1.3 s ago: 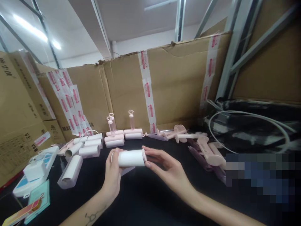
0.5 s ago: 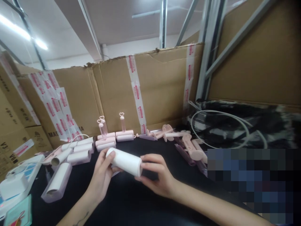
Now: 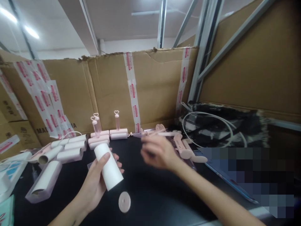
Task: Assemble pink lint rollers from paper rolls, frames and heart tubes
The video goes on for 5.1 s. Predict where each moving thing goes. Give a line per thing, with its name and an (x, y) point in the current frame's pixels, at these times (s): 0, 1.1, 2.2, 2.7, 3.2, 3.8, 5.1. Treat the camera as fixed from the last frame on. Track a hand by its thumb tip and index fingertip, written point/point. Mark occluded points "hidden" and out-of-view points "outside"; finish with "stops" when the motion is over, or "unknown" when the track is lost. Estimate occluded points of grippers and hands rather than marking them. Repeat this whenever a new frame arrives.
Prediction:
white paper roll: (109, 167) (118, 168) (110, 164) (119, 169) (128, 180) (121, 173) (121, 205)
round pink end cap: (124, 202) (125, 179) (116, 179) (128, 186) hidden hidden hidden
pink roller frame: (182, 148) (182, 148) (184, 151) (137, 180) (141, 180) (132, 171) (130, 199)
left hand: (110, 153)/(110, 150) (113, 156)/(121, 158) (110, 151)/(111, 150) (119, 161)/(111, 152) (130, 176)/(118, 157) (128, 189)/(124, 155) (111, 218)/(122, 175)
right hand: (144, 150)/(142, 148) (129, 182)/(123, 167) (171, 138)/(171, 135) (134, 155)/(125, 155) (137, 158)/(129, 156) (133, 170)/(126, 160) (137, 197)/(129, 199)

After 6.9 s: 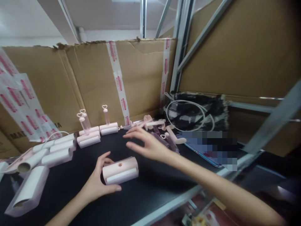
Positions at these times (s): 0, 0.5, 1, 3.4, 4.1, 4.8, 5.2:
white paper roll: (122, 176) (122, 177) (120, 174) (121, 180) (122, 183) stops
pink roller frame: (120, 168) (120, 168) (119, 165) (119, 170) (122, 174) (122, 173) (124, 174)
translucent purple roller cover: (123, 180) (123, 181) (122, 177) (122, 185) (122, 188) stops
translucent pink handle tube: hidden hidden (149, 139) (116, 156) (116, 159) (116, 161) (118, 163)
pink heart-shaped cap: (164, 136) (164, 136) hidden (162, 133) (114, 140) stops
left hand: (118, 183)/(110, 153) (115, 181)/(113, 159) (114, 181)/(113, 160) (108, 204)/(110, 155) (101, 135)/(121, 151) (114, 134)/(120, 157) (111, 136)/(120, 156)
right hand: (131, 146)/(126, 139) (162, 128)/(160, 129) (144, 132)/(140, 130) (162, 131)/(161, 130) (113, 137)/(107, 135) (110, 141)/(106, 145) (107, 143)/(100, 150)

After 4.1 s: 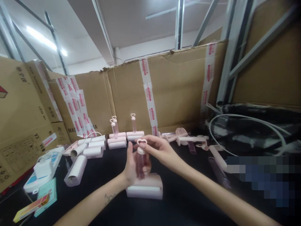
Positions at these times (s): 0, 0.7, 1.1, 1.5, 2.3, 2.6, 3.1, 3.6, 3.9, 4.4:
white paper roll: (145, 190) (145, 190) (146, 191) (145, 191) (145, 191) (146, 193) (146, 197) (147, 198) (148, 198) (143, 189)
pink roller frame: (145, 181) (147, 180) (149, 182) (148, 182) (149, 183) (150, 184) (150, 188) (151, 187) (151, 188) (143, 180)
translucent purple roller cover: (145, 195) (145, 195) (145, 196) (144, 196) (143, 197) (145, 200) (144, 204) (145, 204) (145, 204) (141, 195)
pink heart-shaped cap: (142, 146) (140, 147) (142, 147) (140, 146) (142, 148) (143, 148) (143, 149) (143, 150) (145, 152) (140, 148)
left hand: (129, 140)/(146, 160) (140, 142)/(145, 165) (138, 143)/(144, 164) (140, 144)/(143, 155) (136, 145)/(142, 167) (133, 146)/(142, 167) (137, 144)/(142, 168) (140, 148)/(141, 172) (142, 150)/(142, 167) (124, 144)/(143, 163)
right hand: (140, 144)/(134, 142) (137, 147)/(133, 150) (134, 148)/(127, 153) (132, 149)/(125, 155) (130, 153)/(124, 159) (126, 149)/(120, 149) (127, 156)/(120, 158) (132, 160)/(129, 164) (133, 160)/(131, 165) (145, 155)/(136, 140)

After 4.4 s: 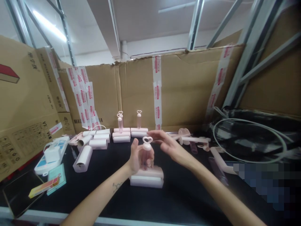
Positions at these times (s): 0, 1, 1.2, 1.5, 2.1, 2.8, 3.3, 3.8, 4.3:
white paper roll: (147, 181) (140, 138) stops
pink roller frame: (147, 173) (140, 134) stops
translucent purple roller cover: (147, 185) (141, 141) stops
translucent pink handle tube: (147, 159) (141, 125) stops
pink heart-shaped cap: (147, 143) (141, 116) stops
white paper roll: (83, 157) (87, 152) (88, 151) (110, 161) (148, 154) (163, 149) (173, 150) (163, 161) (157, 164)
translucent purple roller cover: (82, 167) (82, 167) (89, 158) (119, 170) (149, 157) (148, 143) (137, 160) (132, 156) (130, 155)
round pink end cap: hidden hidden hidden hidden hidden (183, 153) (183, 153) (176, 155) (169, 157)
left hand: (136, 137)/(153, 157) (104, 144)/(98, 139) (92, 161)/(89, 149) (116, 172)/(106, 148) (140, 162)/(146, 141) (139, 149)/(143, 131) (133, 167)/(123, 152) (129, 164)/(125, 148) (164, 164)/(156, 149)
right hand: (158, 149)/(147, 136) (146, 150)/(145, 139) (150, 166)/(142, 159) (151, 165)/(145, 158) (161, 144)/(151, 143) (168, 138)/(161, 141) (166, 141)/(166, 143) (157, 158)/(156, 157) (162, 157)/(158, 155)

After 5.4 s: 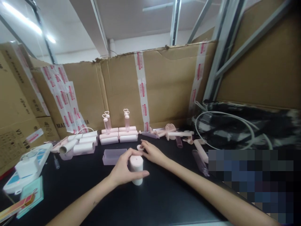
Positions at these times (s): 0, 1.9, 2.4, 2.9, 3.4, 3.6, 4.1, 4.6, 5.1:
white paper roll: (137, 171) (126, 148) (139, 162) (140, 162) (139, 166) (139, 168) (134, 173) (133, 167) (145, 148)
round pink end cap: (136, 160) (119, 148) hidden hidden hidden hidden hidden hidden hidden
round pink end cap: (140, 148) hidden (140, 165) (148, 171) hidden hidden hidden hidden hidden
pink roller frame: (179, 134) (180, 134) (169, 121) (154, 164) (150, 168) (149, 169) (139, 178) (138, 162) (148, 139)
left hand: (143, 166)/(142, 157) (116, 143)/(131, 140) (139, 166)/(141, 152) (149, 176)/(132, 146) (150, 176)/(134, 145) (149, 172)/(133, 145) (137, 189)/(139, 162) (133, 177)/(135, 149) (115, 166)/(115, 140)
right hand: (140, 151)/(139, 148) (171, 134)/(168, 130) (169, 124)/(169, 120) (147, 147)/(144, 139) (145, 154)/(144, 144) (144, 155)/(144, 147) (145, 174)/(137, 170) (142, 173)/(134, 154) (148, 142)/(146, 134)

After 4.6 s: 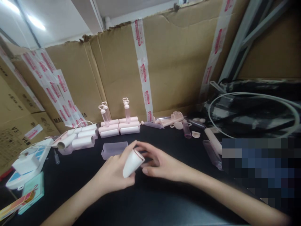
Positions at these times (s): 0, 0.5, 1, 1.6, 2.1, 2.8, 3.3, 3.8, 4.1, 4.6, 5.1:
white paper roll: (133, 164) (147, 142) (143, 170) (140, 168) (136, 162) (138, 166) (138, 170) (136, 168) (138, 167) (137, 171) (132, 183)
translucent purple roller cover: (114, 150) (116, 151) (147, 175) (141, 172) (137, 166) (139, 171) (139, 174) (137, 173) (139, 171) (139, 175) (132, 189)
pink roller frame: (140, 157) (150, 132) (140, 160) (139, 159) (135, 154) (136, 158) (137, 161) (136, 159) (136, 159) (135, 162) (133, 173)
translucent pink handle tube: (186, 130) (186, 130) (186, 130) (187, 132) (185, 131) (164, 123) (131, 147) (120, 153) (128, 152) (128, 154) (125, 161)
pink heart-shaped cap: hidden hidden hidden hidden hidden hidden (187, 125) (187, 125) (187, 125) (187, 125) (136, 124)
left hand: (133, 175)/(135, 143) (113, 162)/(114, 134) (137, 178)/(130, 143) (132, 175)/(131, 148) (129, 170)/(129, 147) (128, 177)/(131, 148) (129, 177)/(131, 155) (128, 177)/(129, 156) (131, 183)/(128, 158) (124, 185)/(128, 156) (115, 127)/(141, 142)
right hand: (143, 172)/(134, 149) (150, 135)/(148, 126) (137, 165)/(135, 158) (186, 132)/(185, 129) (193, 116)/(184, 121) (170, 122)/(176, 125) (133, 134)/(137, 134) (123, 146)/(125, 144) (127, 144)/(136, 143) (126, 142)/(135, 139) (131, 127)/(126, 118)

